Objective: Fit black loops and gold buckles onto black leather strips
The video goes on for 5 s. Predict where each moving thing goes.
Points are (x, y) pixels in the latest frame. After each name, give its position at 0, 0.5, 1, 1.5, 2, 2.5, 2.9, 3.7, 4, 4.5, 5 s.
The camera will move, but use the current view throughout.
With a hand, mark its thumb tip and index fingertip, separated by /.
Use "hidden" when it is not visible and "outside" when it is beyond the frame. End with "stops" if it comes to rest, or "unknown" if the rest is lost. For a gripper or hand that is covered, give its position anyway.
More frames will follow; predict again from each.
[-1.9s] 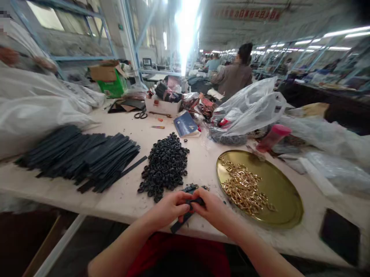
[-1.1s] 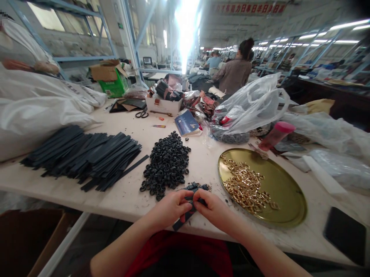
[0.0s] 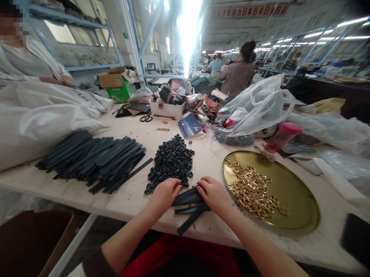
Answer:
black leather strip: (140, 167) (145, 160) (184, 198) (186, 212) (194, 191) (194, 191) (188, 205) (193, 185) (199, 184) (191, 183) (197, 189)
small black loop: hidden hidden (200, 167) (204, 181) (204, 183) (201, 188) (194, 190) hidden hidden hidden hidden
gold buckle: hidden hidden hidden hidden hidden hidden hidden (224, 166) (205, 186) (200, 186) (194, 189)
left hand: (178, 185)/(179, 182) (144, 164)/(143, 165) (182, 182)/(178, 184) (189, 194)/(189, 190) (192, 195)/(192, 194) (189, 195)/(187, 199) (198, 192)/(198, 184) (195, 187)/(192, 195) (202, 188)/(201, 190) (196, 187)/(195, 192) (196, 194)/(196, 201)
right hand: (199, 188)/(197, 187) (199, 175)/(197, 174) (199, 171)/(195, 168) (206, 177)/(207, 179) (206, 182)/(204, 179) (203, 189)/(201, 186) (194, 191)/(195, 175) (223, 166)/(223, 167) (204, 192)/(204, 188) (197, 193)/(195, 182) (196, 190)/(196, 189)

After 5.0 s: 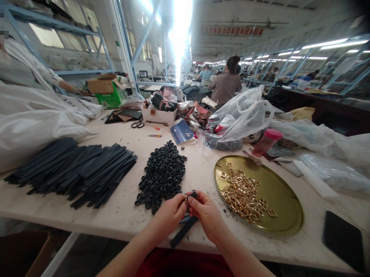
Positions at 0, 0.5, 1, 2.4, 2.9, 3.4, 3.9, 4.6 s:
black leather strip: (188, 199) (181, 211) (187, 203) (171, 188) (171, 191) (183, 196) (189, 200) (190, 200)
small black loop: hidden hidden hidden (183, 182) (186, 184) (188, 192) (193, 198) (190, 196)
left hand: (188, 203)/(189, 210) (191, 205)/(187, 212) (188, 206)/(181, 209) (175, 186)/(173, 194) (178, 186)/(178, 193) (185, 198)/(184, 207) (190, 204)/(192, 211) (192, 198)/(194, 204)
right hand: (189, 198)/(189, 197) (192, 199)/(191, 205) (185, 201)/(187, 204) (184, 186)/(182, 185) (188, 184)/(184, 185) (188, 189)/(185, 193) (193, 192)/(184, 197) (192, 192)/(186, 193)

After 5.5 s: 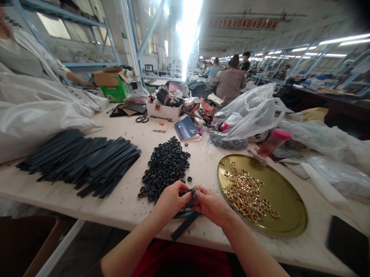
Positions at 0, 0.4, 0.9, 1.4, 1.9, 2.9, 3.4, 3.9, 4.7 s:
black leather strip: (189, 195) (191, 196) (192, 207) (194, 208) (178, 207) hidden hidden hidden hidden
black leather strip: hidden hidden hidden hidden hidden (170, 214) (177, 214) (191, 198) (192, 198)
small black loop: (190, 179) (190, 179) (190, 179) (190, 179) (190, 179) (190, 178) (202, 181) (201, 188) (192, 197)
gold buckle: (195, 189) (203, 192) hidden hidden hidden hidden hidden hidden hidden
left hand: (193, 194)/(189, 194) (195, 199)/(194, 196) (195, 211)/(194, 204) (196, 214)/(195, 224) (151, 164)/(151, 166) (179, 192)/(186, 191) (187, 196)/(194, 195) (189, 203)/(192, 212) (191, 202)/(192, 214)
right hand: (195, 192)/(196, 195) (195, 192)/(195, 189) (198, 205)/(195, 207) (200, 208)/(196, 204) (190, 194)/(189, 191) (190, 178)/(190, 177) (203, 181)/(203, 185) (202, 188)/(202, 187) (195, 196)/(192, 195)

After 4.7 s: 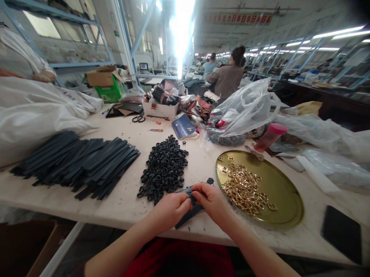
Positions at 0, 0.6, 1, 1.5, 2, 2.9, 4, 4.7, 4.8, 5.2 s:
black leather strip: (191, 195) (190, 196) (186, 196) (186, 194) (181, 197) (183, 184) (191, 193) (192, 197) stops
gold buckle: hidden hidden hidden hidden hidden (194, 187) (190, 195) (191, 204) (191, 204) (186, 196)
left hand: (190, 200)/(191, 211) (188, 202)/(186, 213) (177, 199)/(175, 202) (191, 188)/(191, 184) (187, 189)/(185, 195) (189, 187)/(188, 191) (192, 196)/(189, 204) (193, 199)/(186, 208) stops
right hand: (194, 194)/(192, 193) (198, 194)/(196, 194) (198, 200)/(196, 198) (190, 186)/(192, 189) (223, 167)/(227, 168) (192, 199)/(189, 183) (194, 190)/(193, 194) (190, 205)/(189, 197) (191, 205)/(189, 195) (194, 202)/(193, 203)

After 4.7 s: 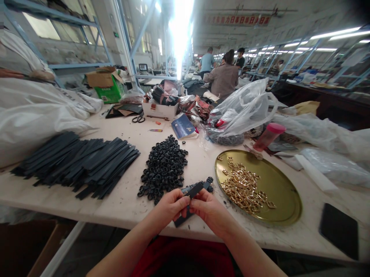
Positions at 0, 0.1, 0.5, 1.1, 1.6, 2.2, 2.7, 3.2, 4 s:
black leather strip: (191, 195) (191, 195) (191, 197) (176, 175) (177, 174) (188, 183) (191, 187) (190, 193) (194, 202)
small black loop: hidden hidden hidden (185, 161) (187, 170) (190, 181) (194, 187) (192, 193) hidden
gold buckle: (190, 202) (191, 202) (186, 194) hidden hidden hidden (187, 187) (195, 185) (202, 197)
left hand: (192, 197)/(186, 206) (192, 197)/(184, 205) (189, 197)/(185, 206) (179, 175)/(178, 180) (179, 172)/(178, 178) (189, 184)/(189, 191) (189, 188)/(186, 186) (191, 196)/(192, 196) (196, 209)/(202, 198)
right hand: (189, 202)/(188, 195) (190, 203)/(188, 193) (193, 199)/(192, 201) (187, 161)/(184, 162) (186, 168)/(184, 172) (191, 181)/(189, 185) (195, 179)/(193, 188) (194, 187)/(200, 192) (197, 197)/(196, 200)

